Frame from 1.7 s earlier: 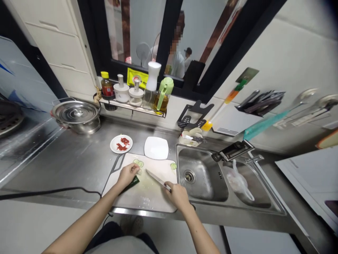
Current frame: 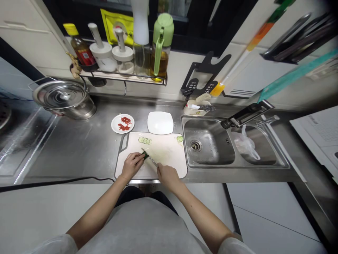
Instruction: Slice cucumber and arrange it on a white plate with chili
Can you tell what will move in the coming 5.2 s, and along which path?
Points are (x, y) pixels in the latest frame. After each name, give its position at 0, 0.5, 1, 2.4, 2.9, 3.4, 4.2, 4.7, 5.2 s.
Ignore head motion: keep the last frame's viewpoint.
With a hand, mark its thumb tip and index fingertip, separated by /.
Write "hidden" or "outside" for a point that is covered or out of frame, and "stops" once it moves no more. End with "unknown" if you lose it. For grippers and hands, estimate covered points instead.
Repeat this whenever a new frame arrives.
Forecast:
kitchen knife with black handle: (153, 161) (152, 161) (150, 159) (148, 156) (149, 157) (160, 156) (174, 156) (175, 155) (160, 157)
round cucumber slice: hidden hidden hidden hidden hidden (154, 150) (153, 143) stops
left hand: (142, 159)/(145, 155) (143, 158)/(145, 155) (143, 159)/(145, 156) (143, 158)/(146, 155) (143, 159)/(145, 154) (151, 157)/(152, 148) (150, 141)/(151, 142) (148, 138)/(148, 138) (142, 157)/(144, 154)
right hand: (159, 168)/(159, 168) (159, 169)/(158, 169) (159, 170)/(156, 168) (156, 165)/(153, 164) (155, 163)/(155, 163) (165, 164)/(165, 156) (180, 166)/(180, 163) (180, 165)/(179, 163) (165, 165)/(164, 165)

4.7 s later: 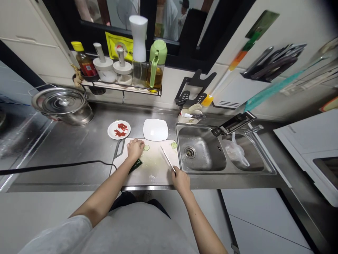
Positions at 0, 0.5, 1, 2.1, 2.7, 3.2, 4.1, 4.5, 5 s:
kitchen knife with black handle: (169, 161) (154, 163) (147, 166) (146, 166) (144, 164) (145, 164) (143, 161) (142, 161) (146, 162)
left hand: (143, 144)/(143, 145) (136, 163)/(139, 159) (136, 164)/(139, 160) (136, 164)/(139, 161) (136, 164)/(139, 162) (136, 164)/(139, 161) (137, 164)/(140, 161) (137, 163)/(140, 160) (137, 162)/(133, 152)
right hand: (173, 171)/(172, 169) (159, 170)/(158, 171) (153, 174)/(153, 175) (151, 181)/(151, 175) (152, 176)/(149, 174) (151, 174)/(149, 173) (150, 171)/(147, 171) (150, 172)/(147, 170) (152, 170)/(152, 167)

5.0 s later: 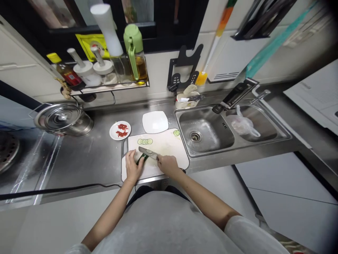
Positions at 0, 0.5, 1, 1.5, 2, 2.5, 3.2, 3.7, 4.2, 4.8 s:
kitchen knife with black handle: (152, 155) (160, 155) (172, 150) (167, 151) (154, 158) (154, 159) (152, 158) stops
round cucumber slice: (149, 152) (152, 155) (152, 141) stops
left hand: (143, 157)/(137, 148) (151, 156)/(153, 154) (152, 142)/(153, 141) (144, 144)/(144, 142) (144, 158)/(146, 155) stops
right hand: (159, 161)/(159, 159) (168, 160)/(168, 154) (180, 159)/(180, 157) (173, 158)/(173, 159) (160, 163)/(161, 165) (161, 165)/(160, 166) (162, 166)/(159, 167) (160, 164)/(157, 165) stops

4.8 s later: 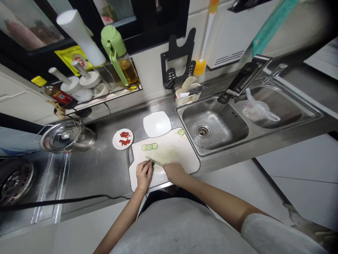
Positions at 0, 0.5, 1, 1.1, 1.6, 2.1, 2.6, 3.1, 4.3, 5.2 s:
kitchen knife with black handle: (157, 163) (157, 163) (156, 162) (157, 162) (161, 163) (172, 164) (184, 155) (184, 157) (158, 166) (156, 165)
left hand: (150, 166)/(152, 163) (150, 166)/(152, 163) (150, 166)/(152, 162) (150, 166)/(152, 162) (150, 165)/(145, 158) (164, 163)/(165, 163) (159, 148)/(162, 148) (159, 143)/(160, 143) (150, 168)/(151, 162) (149, 167)/(151, 162)
right hand: (167, 170)/(165, 171) (168, 170)/(165, 170) (168, 169)/(165, 169) (168, 169)/(165, 169) (170, 168)/(170, 167) (181, 166)/(179, 165) (193, 160)/(190, 160) (193, 163)/(192, 164) (168, 173)/(169, 172) (165, 172)/(166, 171)

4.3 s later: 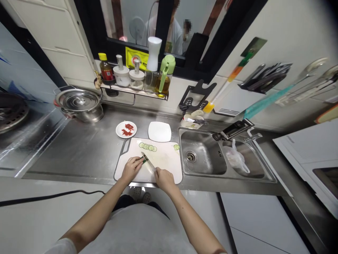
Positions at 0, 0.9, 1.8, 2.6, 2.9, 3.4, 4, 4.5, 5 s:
kitchen knife with black handle: (150, 164) (149, 162) (149, 163) (147, 162) (152, 161) (159, 166) (167, 170) (172, 169) (170, 168)
round cucumber slice: hidden hidden hidden hidden hidden (151, 157) (155, 149) stops
left hand: (141, 162)/(145, 158) (141, 162)/(144, 158) (141, 161)/(144, 158) (141, 161)/(144, 158) (141, 162)/(142, 156) (152, 157)/(152, 153) (154, 148)/(155, 147) (150, 146)/(150, 146) (139, 166)/(139, 158)
right hand: (157, 172)/(156, 173) (155, 171)/(154, 171) (155, 171)/(154, 171) (154, 171)/(153, 171) (158, 169)/(158, 168) (163, 174)/(164, 164) (174, 179)/(174, 174) (178, 179)/(178, 175) (175, 177)/(175, 173)

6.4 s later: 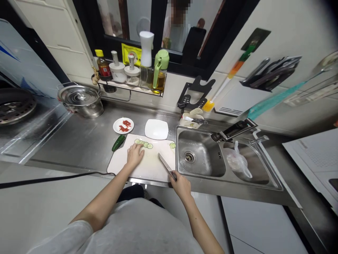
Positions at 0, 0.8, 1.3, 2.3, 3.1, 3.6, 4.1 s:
kitchen knife with black handle: (167, 167) (168, 167) (165, 166) (144, 164) (142, 163) (141, 162) (147, 170)
round cucumber slice: (150, 146) (150, 146) (142, 152) (137, 155) stops
left hand: (142, 150)/(142, 145) (150, 147)/(150, 145) (140, 150)/(142, 148) (134, 153)/(136, 152) stops
right hand: (171, 175)/(172, 174) (171, 175)/(172, 174) (168, 174)/(168, 172) (150, 172)/(151, 173) (149, 174)/(147, 172) (148, 173)/(147, 171) (154, 178)/(153, 178)

